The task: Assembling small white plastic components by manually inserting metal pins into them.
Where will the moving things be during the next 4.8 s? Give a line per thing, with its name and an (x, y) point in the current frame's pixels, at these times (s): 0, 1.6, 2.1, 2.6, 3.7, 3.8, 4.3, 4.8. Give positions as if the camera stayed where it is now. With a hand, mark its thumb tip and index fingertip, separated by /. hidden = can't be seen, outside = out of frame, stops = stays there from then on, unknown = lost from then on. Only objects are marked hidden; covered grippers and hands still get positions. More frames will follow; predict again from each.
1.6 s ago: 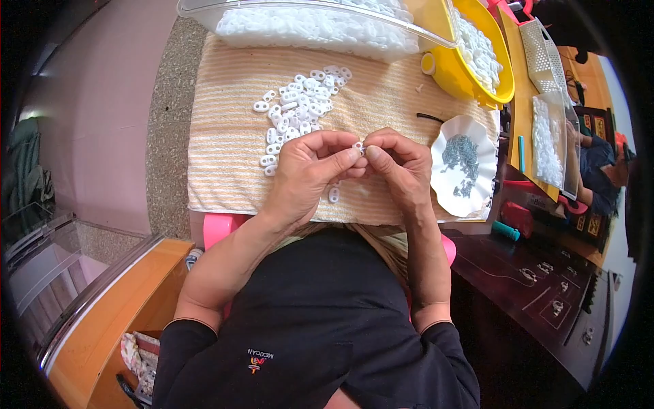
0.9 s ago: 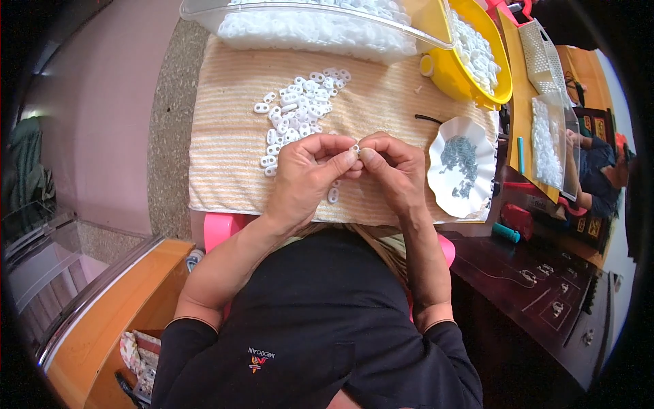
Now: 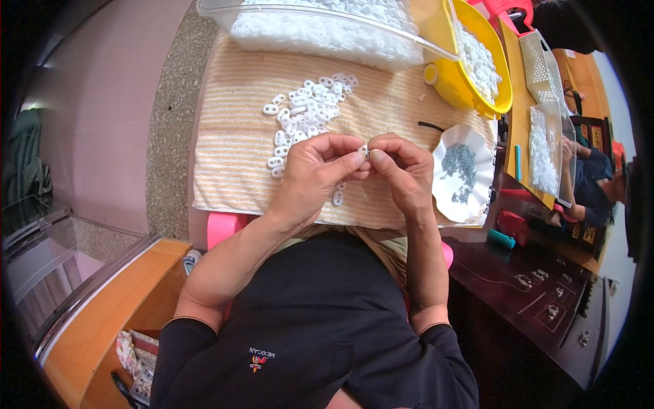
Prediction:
small white plastic insert: (364, 152) (343, 125) (345, 126) (350, 134) (358, 147) (359, 148) (361, 153) (363, 155)
white two-hole plastic housing: hidden (340, 182) (340, 182) (363, 156) (377, 150) stops
left hand: (359, 153)/(361, 145) (336, 131)/(338, 119) (339, 132)/(339, 119) (344, 139)/(344, 128) (352, 148)/(353, 142) (352, 149)/(354, 143) (356, 152)/(358, 148) (357, 154)/(359, 149)
right hand: (376, 155)/(370, 147) (350, 180)/(353, 171) (348, 184)/(350, 174) (365, 161)/(362, 145) (376, 161)/(376, 139) stops

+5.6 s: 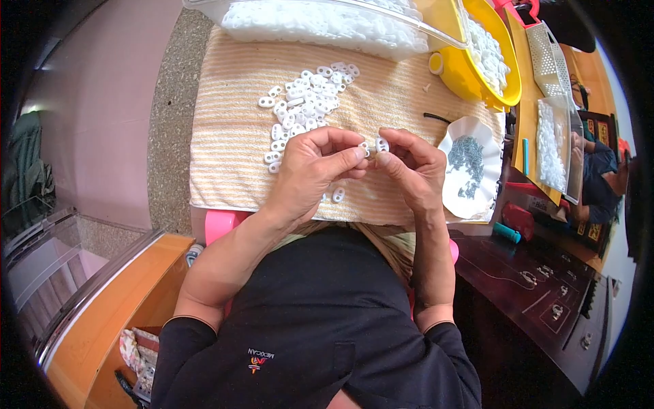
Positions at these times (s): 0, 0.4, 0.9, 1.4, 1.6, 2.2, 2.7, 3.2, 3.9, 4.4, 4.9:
small white plastic insert: (365, 149) (365, 150) (365, 150) (366, 151) (366, 152) (369, 152) (371, 156) (375, 159) (376, 168) (384, 166) hidden
white two-hole plastic housing: (382, 145) (381, 146) (379, 147) (374, 150) (375, 150) (376, 152) (377, 157) (381, 158) (380, 167) (389, 167) hidden
left hand: (358, 149)/(360, 142) (360, 150)/(361, 143) (359, 150)/(361, 144) (361, 152)/(362, 145) (361, 152)/(363, 145) (362, 153)/(368, 147) (366, 158)/(369, 154) (370, 160)/(369, 156) (372, 168)/(368, 169) (372, 164)/(370, 166) (345, 131)/(350, 136)

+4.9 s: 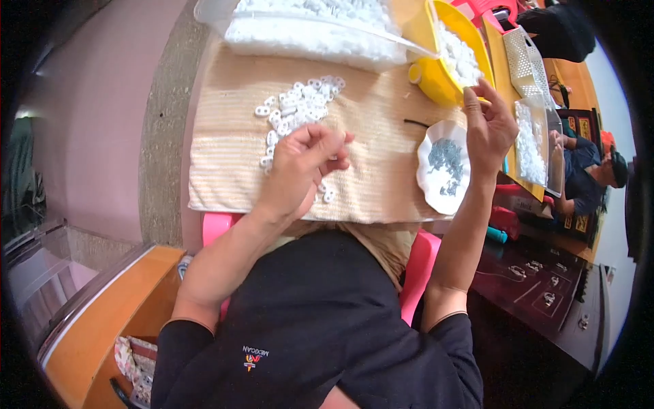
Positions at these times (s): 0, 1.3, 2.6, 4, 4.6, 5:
small white plastic insert: hidden (328, 143) (355, 149) hidden (360, 161) (361, 161)
left hand: (335, 136)/(339, 140) (300, 110)/(304, 116) (347, 149)/(350, 141) unknown
right hand: (467, 95)/(474, 83) (340, 152)/(338, 140) (362, 161)/(360, 144) (434, 172)/(434, 168) (437, 180)/(438, 170) (439, 174)/(439, 166)

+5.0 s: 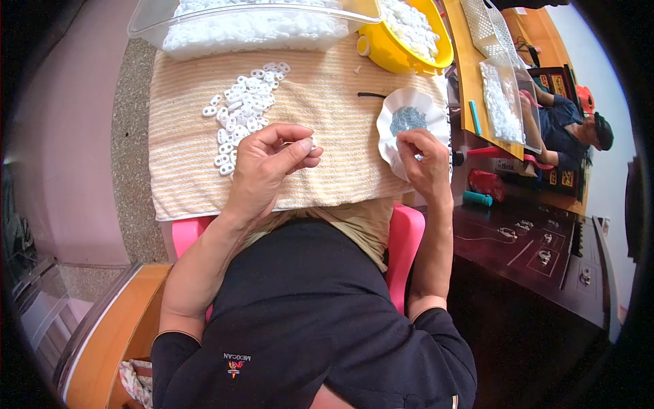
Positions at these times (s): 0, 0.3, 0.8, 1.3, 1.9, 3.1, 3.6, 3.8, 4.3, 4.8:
tiny metal spring pin: hidden (371, 143) (323, 146) (324, 145) (324, 145) (321, 146) (321, 144) (321, 143) (321, 141) (314, 131)
right hand: (403, 144)/(402, 136) (372, 146)/(372, 142) (329, 147)/(326, 143) (329, 148)/(324, 141) (331, 144)/(325, 140) (325, 148)/(324, 144) (323, 147)/(321, 146) (320, 147)/(318, 146) (326, 142)/(320, 140) (333, 116)/(325, 115)

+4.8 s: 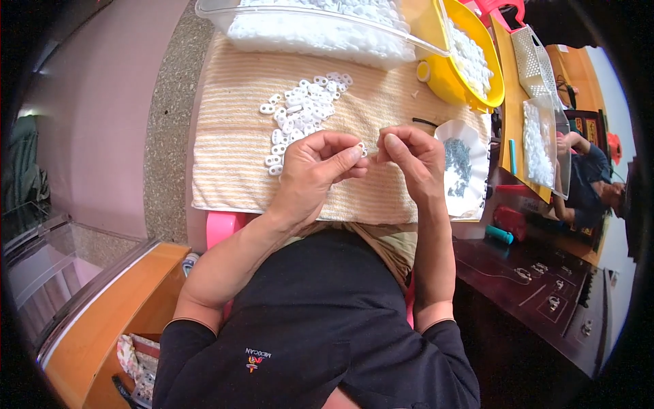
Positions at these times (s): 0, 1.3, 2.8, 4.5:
white two-hole plastic housing: (346, 79) (358, 105) (373, 140) (371, 144)
left hand: (355, 152)/(359, 145) (349, 142)/(352, 138) (346, 144)/(348, 137) unknown
right hand: (390, 138)/(381, 135) (363, 113)/(365, 104) (374, 145)/(366, 133) (373, 154)/(367, 133)

